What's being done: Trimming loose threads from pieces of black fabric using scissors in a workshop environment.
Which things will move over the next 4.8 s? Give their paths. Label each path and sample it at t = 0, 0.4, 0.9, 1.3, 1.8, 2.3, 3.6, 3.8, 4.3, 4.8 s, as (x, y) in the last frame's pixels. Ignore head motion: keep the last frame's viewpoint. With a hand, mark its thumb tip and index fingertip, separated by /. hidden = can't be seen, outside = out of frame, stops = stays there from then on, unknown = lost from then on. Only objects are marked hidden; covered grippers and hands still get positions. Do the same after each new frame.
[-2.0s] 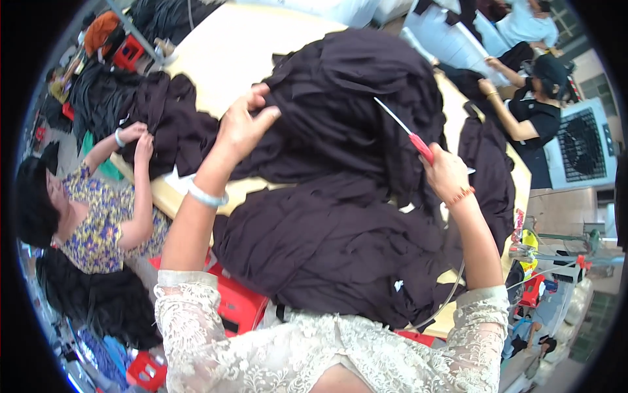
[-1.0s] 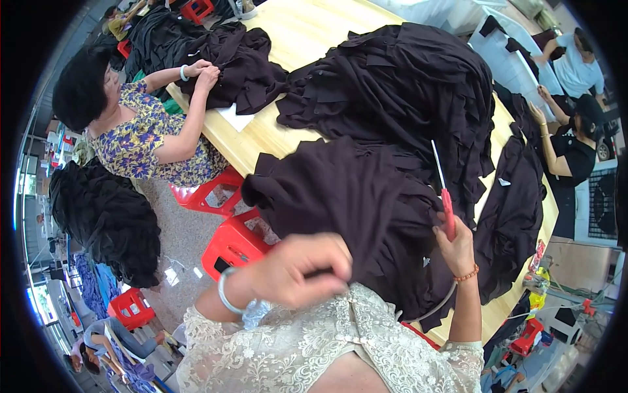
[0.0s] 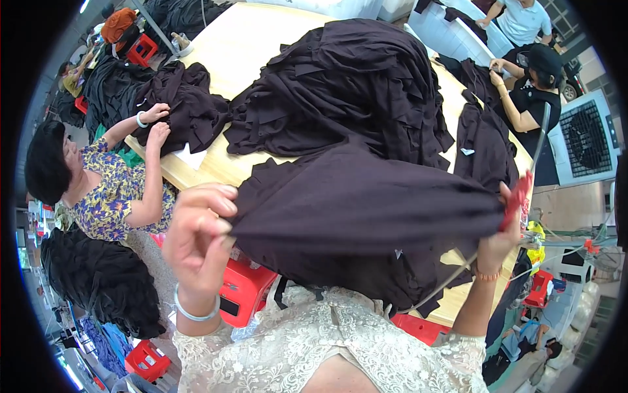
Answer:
red-handled tool with long metal tip: (521, 192) (436, 219) (363, 147) (485, 132) (437, 265) (435, 255) (398, 280) (392, 280) (394, 282) (387, 297)
black buttoned garment: (363, 211) (351, 235) (343, 223) (370, 204) (363, 243) (363, 246) (367, 237) (366, 238) (361, 246) (353, 243)
left hand: (242, 239)/(232, 235) (281, 279)/(277, 273) (274, 207)/(270, 191) (215, 125)/(214, 116) (273, 291)/(271, 280) (328, 253)/(319, 240) (321, 246)/(319, 243) (320, 251)/(316, 248) (315, 281)/(309, 279) (304, 275)/(299, 275)
right hand: (480, 209)/(499, 186) (423, 253)/(431, 234) (348, 172)/(364, 163) (458, 150)/(468, 138) (432, 279)/(436, 276) (429, 265)/(437, 250) (400, 295)/(409, 281) (394, 294)/(401, 279) (396, 296)/(399, 279) (394, 310)/(398, 293)

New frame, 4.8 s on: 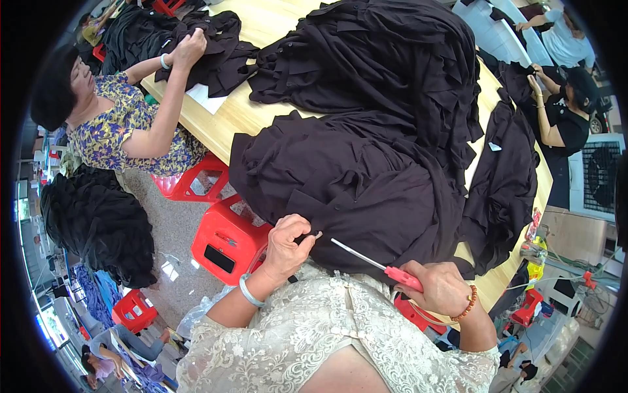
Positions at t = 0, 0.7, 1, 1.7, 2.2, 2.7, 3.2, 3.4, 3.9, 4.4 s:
red-handled tool with long metal tip: (396, 274) (393, 277) (419, 250) (440, 265) (420, 247) (415, 253) (410, 248) (416, 244) (418, 235) (407, 245)
black buttoned garment: (371, 211) (377, 213) (383, 211) (395, 204) (391, 204) (391, 201) (388, 200) (388, 200) (385, 203) (383, 207)
left hand: (313, 236)/(308, 235) (322, 243)/(319, 239) (352, 216)/(337, 203) (363, 191)/(370, 180) (354, 189)/(346, 183) (351, 188)/(353, 184) (349, 162)/(351, 172) (350, 164)/(344, 176) (353, 190)/(354, 185) (346, 190)/(350, 182)
right hand: (401, 289)/(408, 272) (400, 293)/(403, 275) (414, 264)/(421, 244) (432, 280)/(439, 263) (417, 261)/(425, 247) (416, 267)/(425, 257) (410, 263)/(417, 248) (415, 258)/(423, 245) (415, 251)/(426, 240) (408, 262)/(418, 249)

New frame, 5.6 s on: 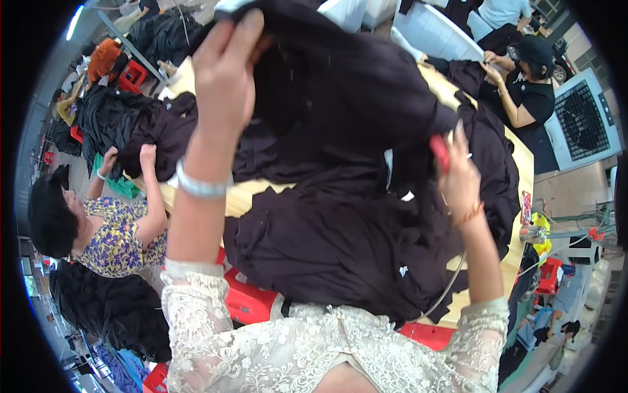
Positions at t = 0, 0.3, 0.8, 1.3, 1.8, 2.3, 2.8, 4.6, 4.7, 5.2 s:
red-handled tool with long metal tip: (440, 150) (420, 151) (393, 245) (431, 262) (393, 303) (385, 301) (388, 296) (381, 292) (376, 292) (360, 299)
black buttoned garment: (343, 88) (361, 92) stops
black buttoned garment: (329, 251) (329, 251) (327, 244) (350, 249) (355, 249) (358, 248) (351, 250) (353, 249) (349, 251) (355, 250)
left hand: (249, 24)/(255, 8) (281, 130)/(276, 109) (258, 239)/(259, 239) (331, 282)/(334, 273) (323, 270)/(323, 273) (319, 272)/(318, 274) (312, 262)/(318, 258) (285, 278)/(281, 267) (277, 287)/(272, 275) (281, 280)/(272, 279)
right hand: (443, 162)/(446, 136) (415, 169)/(427, 179) (391, 269)/(390, 255) (441, 274)/(445, 267) (400, 315)/(406, 305) (392, 318)/(399, 304) (397, 308)/(401, 296) (387, 303)/(389, 289) (387, 302)/(385, 289) (379, 308)/(378, 296)

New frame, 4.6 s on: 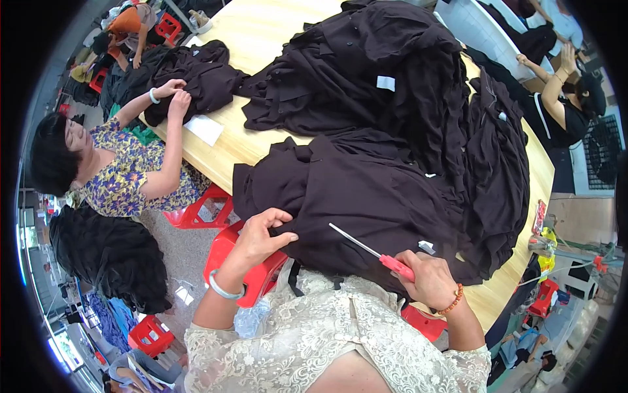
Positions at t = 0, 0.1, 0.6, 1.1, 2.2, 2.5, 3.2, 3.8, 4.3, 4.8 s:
red-handled tool with long metal tip: (391, 263) (385, 263) (368, 267) (346, 234) (418, 255) (416, 271) (377, 223) (452, 125) (438, 145) (400, 92)
black buttoned garment: (368, 214) (364, 215) (370, 214) (371, 208) (365, 225) (367, 222) (340, 175) (393, 51) (418, 74) (364, 40)
left hand: (293, 234)/(290, 222) (282, 243)/(279, 229) (289, 235)/(279, 233) (343, 235)/(349, 231) (335, 227)/(336, 220) (338, 227)/(336, 221) (218, 81)/(217, 69) (312, 53)/(307, 40) (377, 61)/(382, 39) (293, 21)/(301, 11)
right hand: (396, 276)/(399, 262) (395, 275)/(395, 261) (386, 280)/(387, 267) (349, 258)/(342, 213) (412, 269)/(419, 256) (416, 286)/(425, 276) (376, 239)/(376, 213) (457, 146)/(455, 122) (435, 153)/(437, 136) (416, 105)/(405, 81)

